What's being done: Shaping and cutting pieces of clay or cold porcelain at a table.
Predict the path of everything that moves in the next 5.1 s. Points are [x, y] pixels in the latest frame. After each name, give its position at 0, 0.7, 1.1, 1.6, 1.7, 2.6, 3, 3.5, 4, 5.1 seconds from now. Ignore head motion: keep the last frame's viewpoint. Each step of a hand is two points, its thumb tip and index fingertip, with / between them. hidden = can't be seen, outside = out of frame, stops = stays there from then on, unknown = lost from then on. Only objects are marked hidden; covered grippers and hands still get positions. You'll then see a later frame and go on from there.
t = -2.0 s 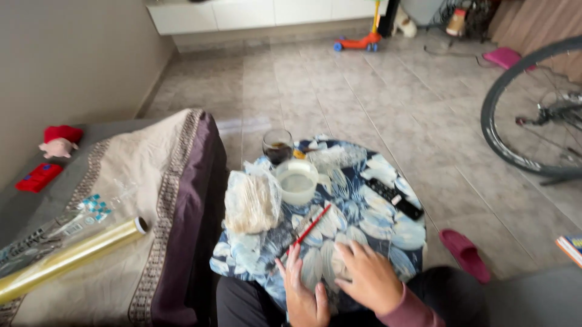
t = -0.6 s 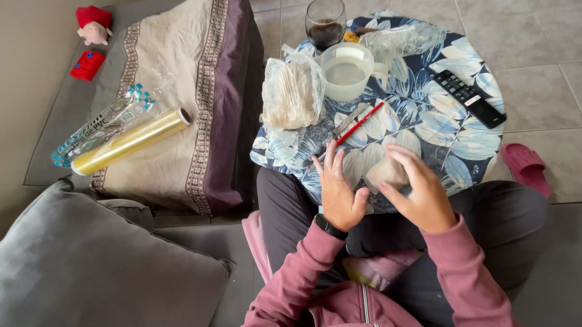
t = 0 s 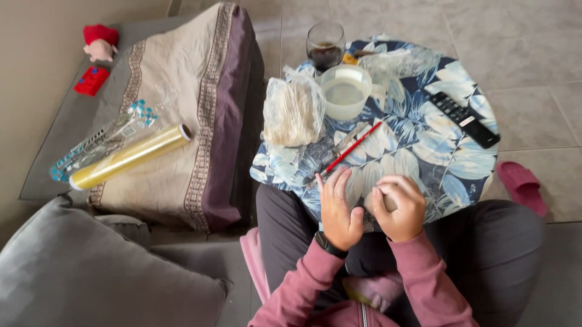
beige clay lump: [382, 202] [365, 217] [351, 229] [398, 215] [395, 220] [359, 218] [364, 210] [356, 212] [346, 215] [398, 214]
left hand: [361, 213]/[350, 170] [330, 184]/[372, 184] [316, 214]/[351, 217] [354, 245]/[383, 206] [360, 241]/[376, 198] [351, 210]/[355, 194] [353, 200]/[341, 177] [339, 197]/[332, 187] [327, 204]/[324, 191] [349, 175]/[376, 153]
right hand: [372, 186]/[375, 194] [377, 223]/[367, 200] [412, 229]/[390, 175] [427, 178]/[416, 201] [424, 182]/[413, 211] [372, 198]/[360, 194] [395, 189]/[372, 173] [395, 196]/[371, 171] [339, 224]/[321, 229] [432, 189]/[414, 201]

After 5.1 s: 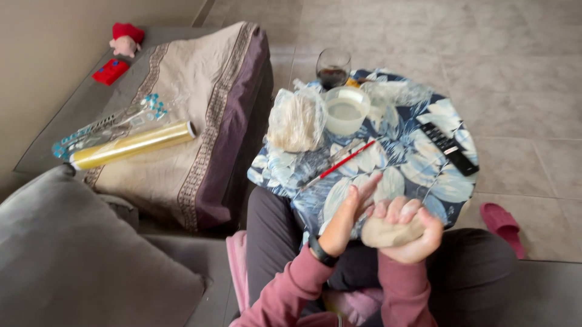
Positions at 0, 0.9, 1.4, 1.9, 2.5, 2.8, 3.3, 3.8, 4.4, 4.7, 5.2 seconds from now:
beige clay lump: [392, 231] [369, 229] [363, 252] [386, 247] [393, 257] [396, 250] [408, 216] [364, 185] [387, 179] [367, 190] [369, 189]
left hand: [351, 185]/[378, 170] [380, 230]/[385, 205] [362, 239]/[380, 224] [388, 225]/[423, 184] [411, 260]/[405, 262] [425, 246]/[423, 218] [329, 192]/[335, 174] [342, 187]/[334, 161] [344, 189]/[336, 162] stops
right hand: [427, 210]/[408, 220] [413, 212]/[371, 182] [365, 244]/[352, 241] [417, 259]/[411, 199] [457, 275]/[476, 220] [433, 245]/[403, 205] [403, 201]/[418, 205] [351, 155]/[350, 133] [355, 177]/[364, 155] [357, 153]/[368, 132] [358, 157]/[369, 137]

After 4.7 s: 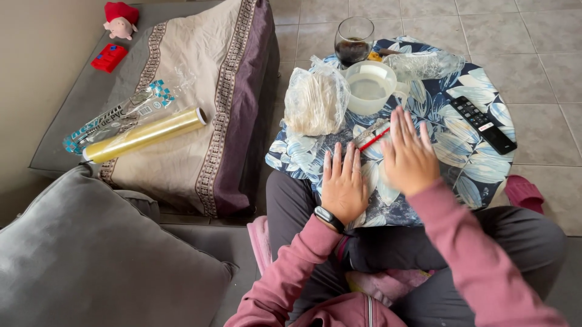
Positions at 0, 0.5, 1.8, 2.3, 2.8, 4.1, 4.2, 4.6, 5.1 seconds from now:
beige clay lump: [393, 176] [394, 175] [419, 205] [416, 200] hidden [406, 182] [407, 181] [410, 181] [407, 194]
left hand: [365, 178]/[357, 148] [366, 181]/[359, 151] [424, 170]/[416, 178] [411, 176]/[419, 145] [412, 173]/[418, 146] [413, 146]/[415, 132] [414, 145]/[417, 130] [418, 142]/[420, 137] [394, 153]/[413, 141]
right hand: [382, 137]/[392, 113] [381, 140]/[392, 118] [435, 173]/[420, 146] [435, 169]/[434, 142] [416, 165]/[421, 137] [418, 140]/[421, 118] [418, 137]/[421, 116] [429, 129]/[436, 105] [461, 156]/[454, 132]

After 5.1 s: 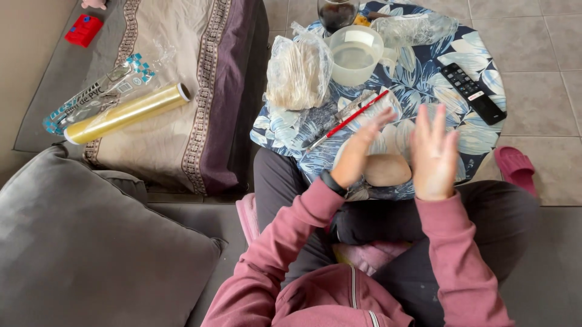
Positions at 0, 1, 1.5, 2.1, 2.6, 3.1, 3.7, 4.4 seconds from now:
beige clay lump: [387, 170] [392, 166] [381, 172] [379, 145] [376, 180] [373, 162] [387, 166] [383, 152]
left hand: [373, 127]/[395, 113] [387, 130]/[397, 113] [325, 159]/[324, 118] [352, 155]/[345, 125] [342, 153]/[342, 121] [341, 149]/[345, 120] [343, 147]/[352, 121] [398, 174]/[367, 111]
right hand: [444, 129]/[440, 102] [414, 137]/[401, 109] [374, 155]/[380, 126] [368, 103]/[384, 67] [363, 191]/[380, 152] [371, 150]/[383, 114] [373, 178]/[380, 137] [421, 141]/[392, 100]

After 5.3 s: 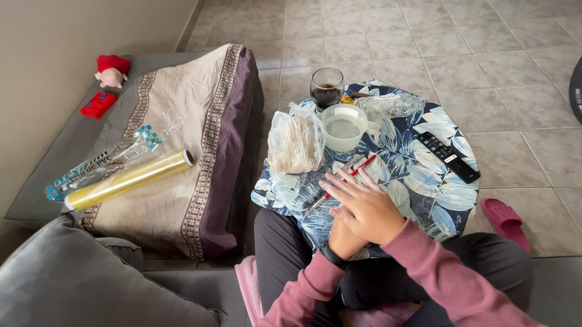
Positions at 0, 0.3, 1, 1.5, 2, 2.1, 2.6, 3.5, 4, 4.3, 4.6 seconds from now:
left hand: [378, 225]/[363, 201] [347, 229]/[337, 209] [386, 224]/[366, 206] [350, 184]/[355, 165] [335, 200]/[357, 184] [331, 206]/[351, 190] [350, 182]/[355, 168] [400, 207]/[398, 183] [345, 182]/[361, 166] [338, 193]/[351, 175] [323, 196]/[341, 175]
right hand: [329, 211]/[321, 182] [336, 186]/[329, 162] [338, 188]/[336, 189] [377, 194]/[363, 174] [372, 200]/[350, 201] [369, 198]/[348, 202] [385, 191]/[357, 180] [413, 192]/[407, 177] [377, 194]/[359, 197] [365, 187]/[353, 203] [358, 195]/[358, 196]

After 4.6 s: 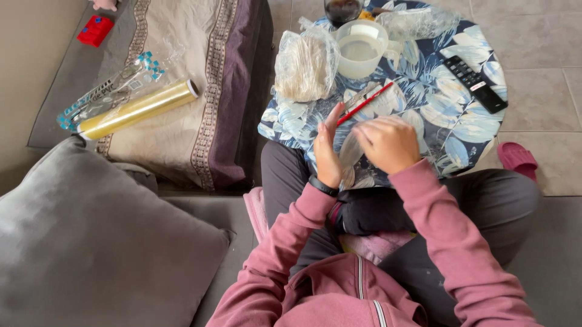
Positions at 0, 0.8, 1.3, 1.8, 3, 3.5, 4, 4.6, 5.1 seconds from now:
beige clay lump: [371, 145] hidden hidden hidden [381, 140] [391, 134] [391, 138] [391, 131] [388, 129]
metal knife: [358, 97] [358, 97] [343, 113] [352, 99] [414, 116] [447, 129] [407, 144] [403, 130] [398, 128]
left hand: [319, 125]/[341, 103] [328, 128]/[329, 108] [333, 133]/[328, 115] [325, 132]/[330, 116] [399, 180]/[402, 150] [390, 156]/[388, 120] [392, 159]/[382, 124] [388, 154]/[381, 120] [386, 154]/[380, 120]
right hand: [358, 125]/[359, 127] [347, 122]/[368, 86] [340, 111]/[357, 75] [341, 143]/[365, 97] [404, 159]/[398, 141] [444, 172]/[452, 136] [419, 194]/[412, 156] [415, 191]/[410, 150] [413, 190]/[406, 150]

